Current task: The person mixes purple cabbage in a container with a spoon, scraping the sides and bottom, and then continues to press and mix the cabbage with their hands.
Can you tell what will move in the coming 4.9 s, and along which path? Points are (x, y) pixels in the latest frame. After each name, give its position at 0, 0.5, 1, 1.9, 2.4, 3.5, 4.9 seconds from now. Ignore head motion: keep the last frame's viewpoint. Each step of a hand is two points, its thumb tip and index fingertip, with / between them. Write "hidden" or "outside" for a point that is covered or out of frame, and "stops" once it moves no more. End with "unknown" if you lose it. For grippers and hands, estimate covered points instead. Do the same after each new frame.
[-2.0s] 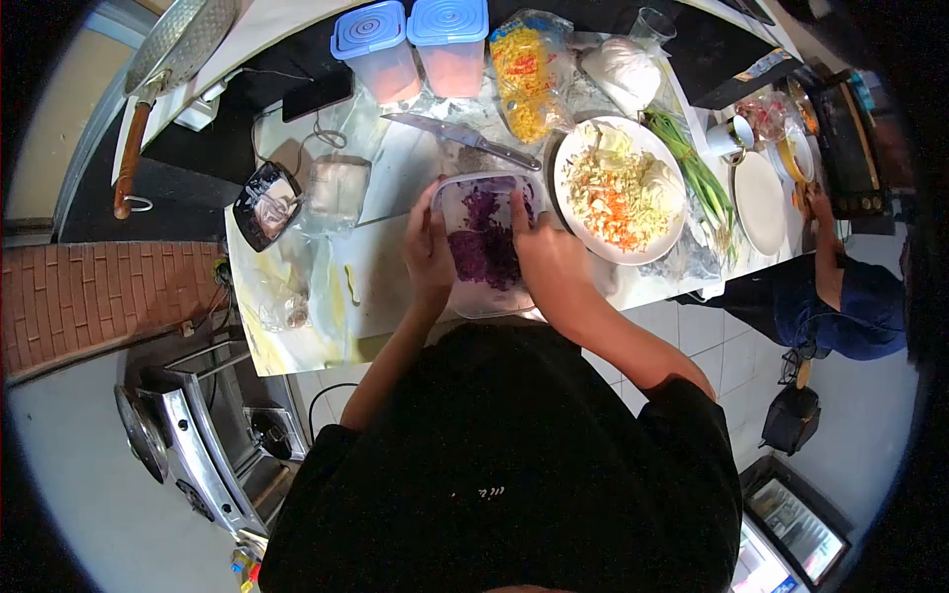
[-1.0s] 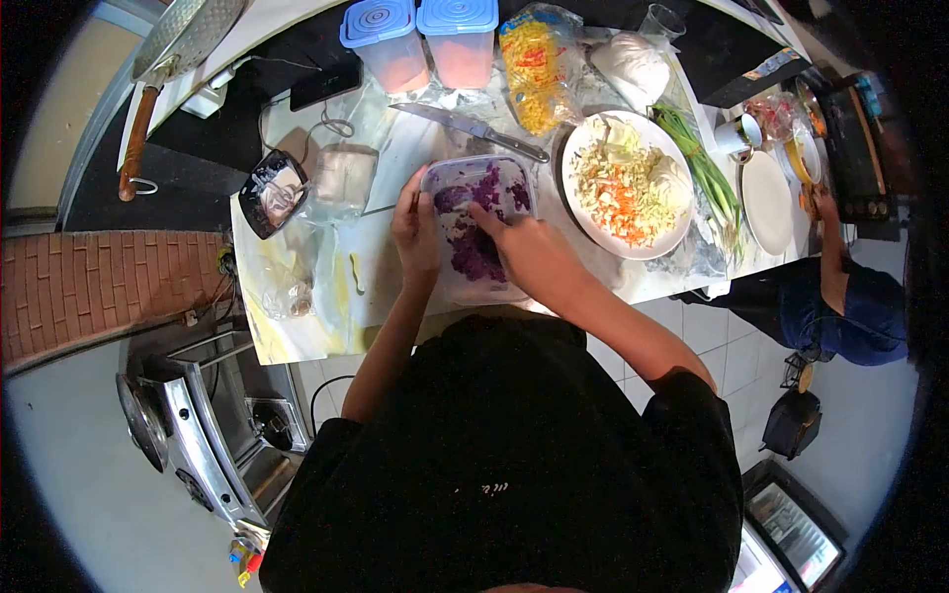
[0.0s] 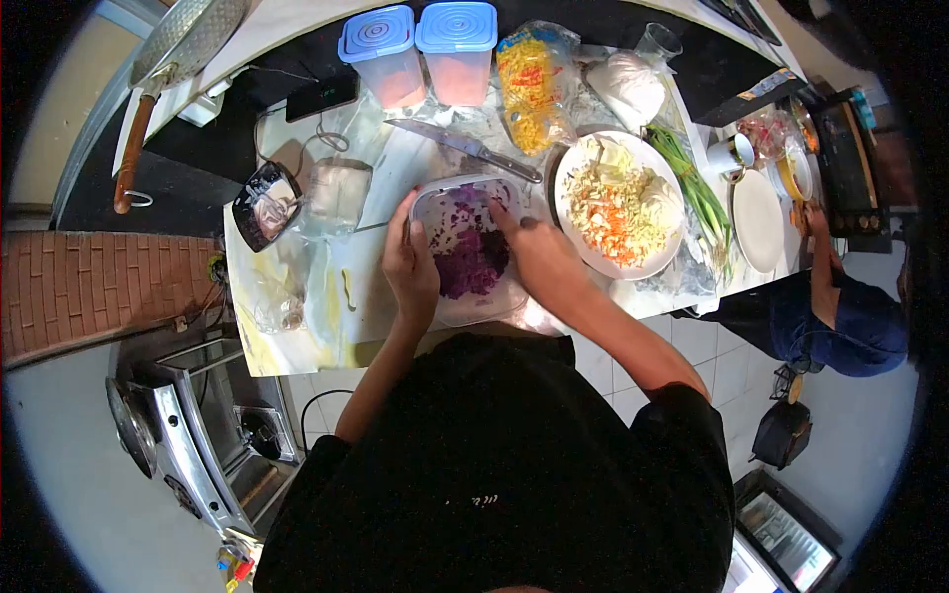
clear plastic container of purple food: (469, 248) (455, 244) (453, 243) (452, 239) (448, 232) (439, 233) (426, 237)
metal spoon: (480, 197) (474, 190) (478, 194) (471, 209) (481, 220) (482, 235) (454, 263)
left hand: (418, 220)/(412, 192) (404, 222)/(396, 195) (400, 222)/(386, 199) (400, 224)/(394, 205) (390, 225)/(390, 205) (375, 233)/(383, 217) (388, 244)/(364, 232)
right hand: (522, 251)/(496, 208) (516, 243)/(491, 198) (517, 248)/(496, 206) (511, 259)/(481, 215) (522, 275)/(499, 229) (520, 285)/(504, 238) (506, 296)/(480, 263)

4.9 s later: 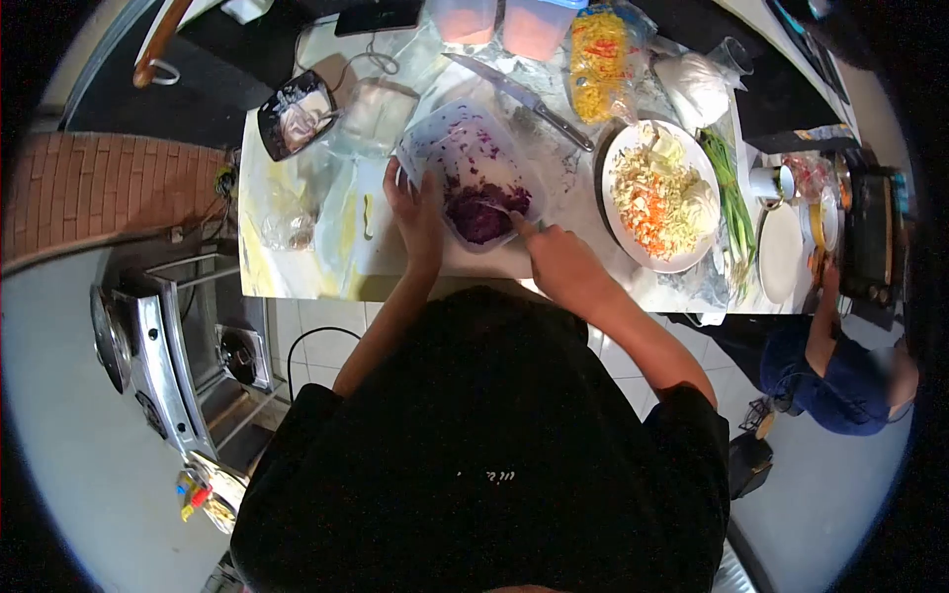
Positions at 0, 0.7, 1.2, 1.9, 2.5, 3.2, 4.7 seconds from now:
clear plastic container of purple food: (470, 176) (466, 181) (482, 181) (494, 182) (490, 178) (491, 181) hidden
metal spoon: (495, 209) (482, 213) (486, 196) (510, 190) (510, 217) stops
left hand: (428, 174)/(403, 158) (427, 182)/(412, 155) (436, 186)/(418, 158) (445, 188)/(427, 155) stops
right hand: (543, 255)/(522, 215) (514, 223)/(487, 218) (530, 231)/(516, 222) (551, 231)/(535, 210) (550, 238)/(525, 222) (540, 248)/(518, 233) (547, 258)/(539, 242)

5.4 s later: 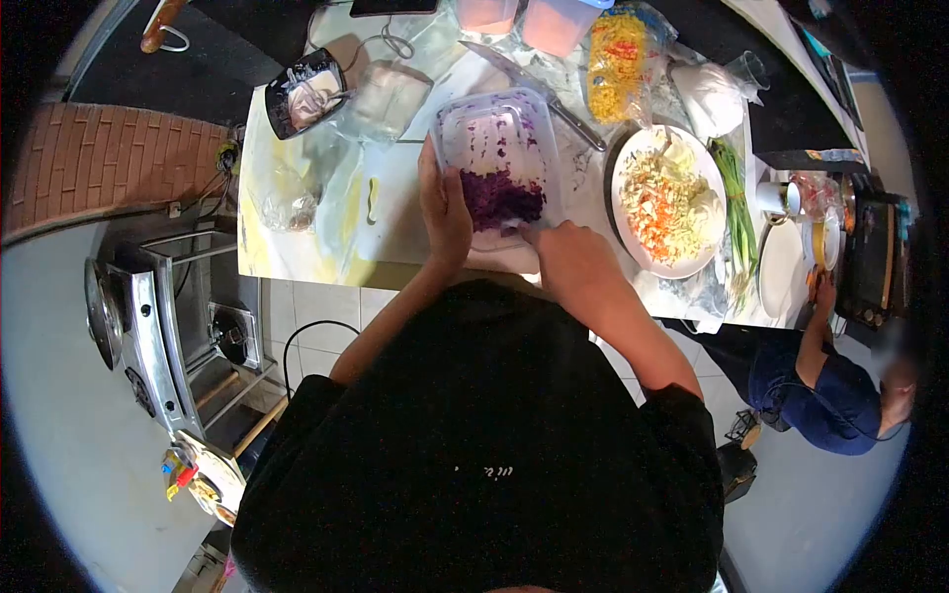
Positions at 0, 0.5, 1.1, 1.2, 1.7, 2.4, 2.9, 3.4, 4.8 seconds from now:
clear plastic container of purple food: (495, 169) (500, 168) (505, 178) (507, 178) (510, 170) (508, 168) (517, 177) (519, 178) (512, 183)
metal spoon: (515, 225) (506, 207) (506, 207) (515, 219) (525, 210) (508, 201) (526, 212) (540, 237) (528, 206)
left hand: (452, 168)/(434, 134) (453, 163)/(437, 130) (454, 175)/(443, 143) (456, 174)/(445, 143) (470, 165)/(448, 130) (468, 168)/(452, 133) (470, 172)/(462, 138) (471, 169)/(458, 134) (473, 176)/(461, 147)
right hand: (548, 253)/(542, 250) (547, 244)/(536, 228) (547, 243)/(529, 210) (552, 249)/(535, 222) (558, 244)/(545, 222) (539, 228)/(523, 211) (556, 242)/(551, 241) (568, 257)/(563, 259) (561, 242)/(548, 213)

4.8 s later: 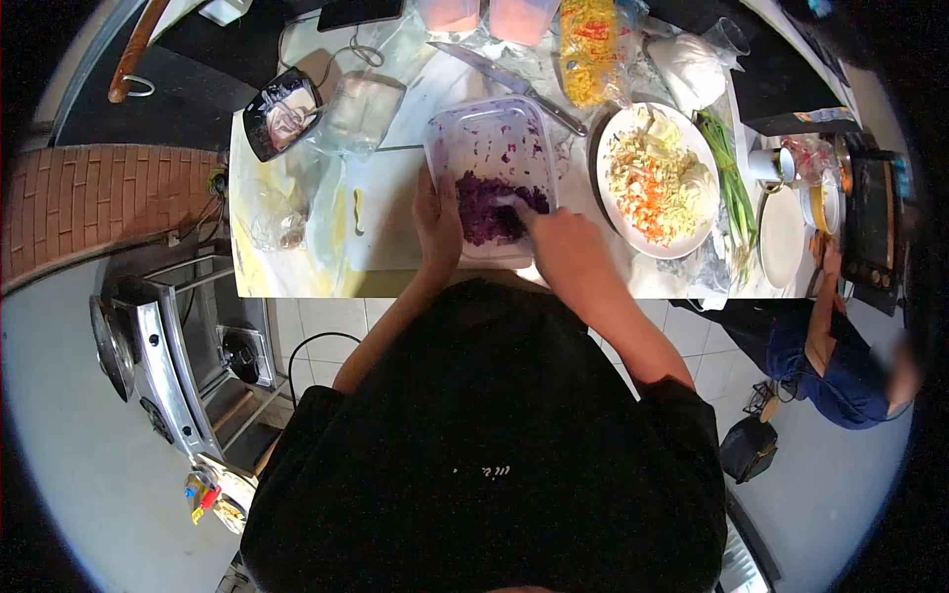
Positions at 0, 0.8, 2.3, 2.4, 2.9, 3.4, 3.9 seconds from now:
clear plastic container of purple food: (491, 179) (493, 188) (476, 202) stops
metal spoon: (509, 202) (503, 140) (503, 218) (504, 222) (511, 238) (522, 233) (520, 224)
left hand: (451, 177)/(436, 149) (460, 178)/(425, 135) (435, 191)/(390, 166) (443, 203)/(395, 161) (491, 268)/(500, 225) (480, 261)/(501, 225) (485, 259)/(488, 213)
right hand: (545, 235)/(530, 206) (540, 198)/(515, 154) (542, 255)/(529, 216) (540, 261)/(529, 224) (545, 265)/(541, 238) (552, 265)/(554, 241) (562, 260)/(565, 230)

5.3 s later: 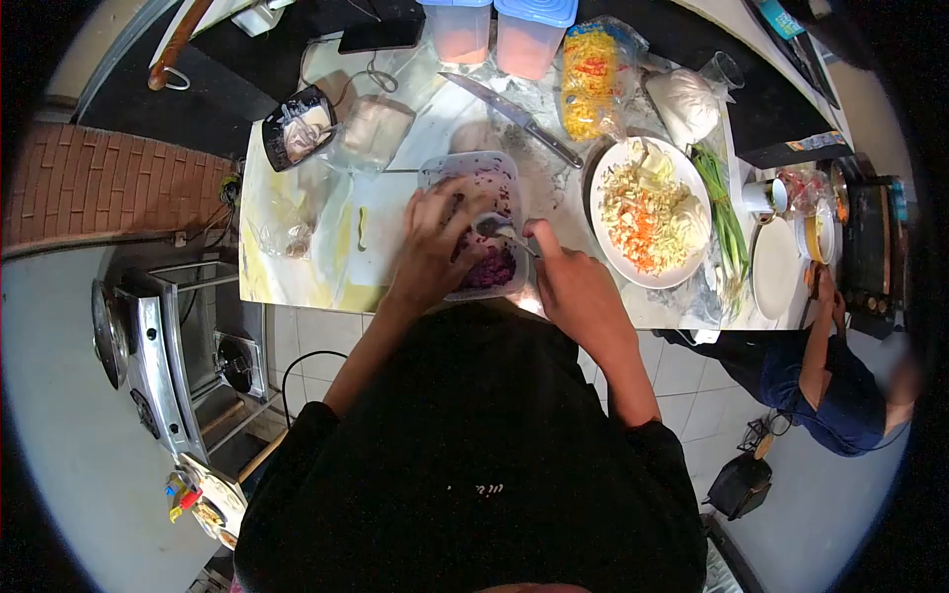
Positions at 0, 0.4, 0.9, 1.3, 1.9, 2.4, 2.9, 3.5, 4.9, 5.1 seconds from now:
clear plastic container of purple food: (473, 225) (473, 225) (473, 225) (473, 225) (473, 225) (473, 225) (473, 225) (468, 225) (442, 212) (448, 210)
metal spoon: (504, 231) (504, 232) (504, 221) (483, 215) (489, 233) (499, 228) (501, 223) (467, 248) (468, 165) (473, 184)
left hand: (488, 250)/(488, 205) (487, 252)/(495, 214) (455, 224)/(454, 222) (387, 177)/(434, 169) (406, 181)/(462, 204) (426, 193)/(445, 189) (430, 211)/(418, 188) (427, 225)/(417, 191) (419, 216)/(377, 188) (428, 221)/(384, 191)
right hand: (545, 270)/(539, 235) (541, 268)/(534, 232) (550, 270)/(536, 239) (540, 271)/(514, 241) (549, 282)/(527, 259) (551, 273)/(529, 250) (549, 265)/(529, 243) (500, 273)/(478, 251) (504, 233)/(495, 195) (495, 230)/(488, 187)

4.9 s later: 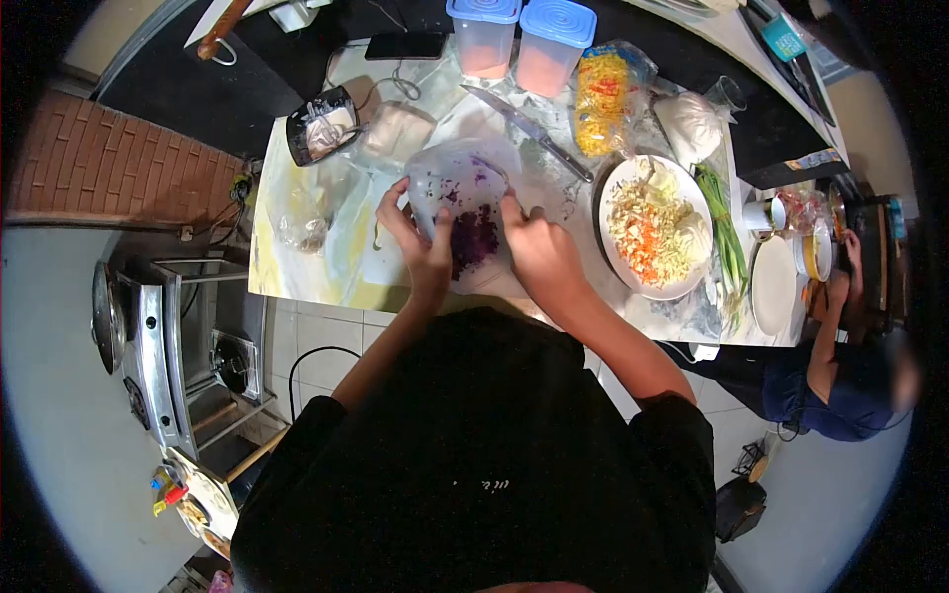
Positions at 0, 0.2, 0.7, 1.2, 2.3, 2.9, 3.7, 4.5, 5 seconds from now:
clear plastic container of purple food: (464, 211) (469, 209) (448, 206) (455, 205) (443, 200) (441, 200) (434, 201) stops
metal spoon: (491, 168) (494, 187) (488, 214) (475, 219) (471, 228) (487, 231) (478, 230) (464, 220) (456, 230)
left hand: (442, 212)/(404, 184) (450, 219)/(410, 186) (412, 205)/(383, 184) (413, 199)/(400, 179) (399, 207)/(379, 193) (404, 212)/(379, 195) (392, 215)/(374, 200) stops
right hand: (521, 234)/(514, 198) (512, 232)/(508, 191) (517, 260)/(508, 229) (512, 266)/(494, 232) (518, 286)/(499, 246) (516, 272)/(503, 234) (513, 257)/(499, 243) (497, 240)/(479, 228) (491, 245)/(470, 234)

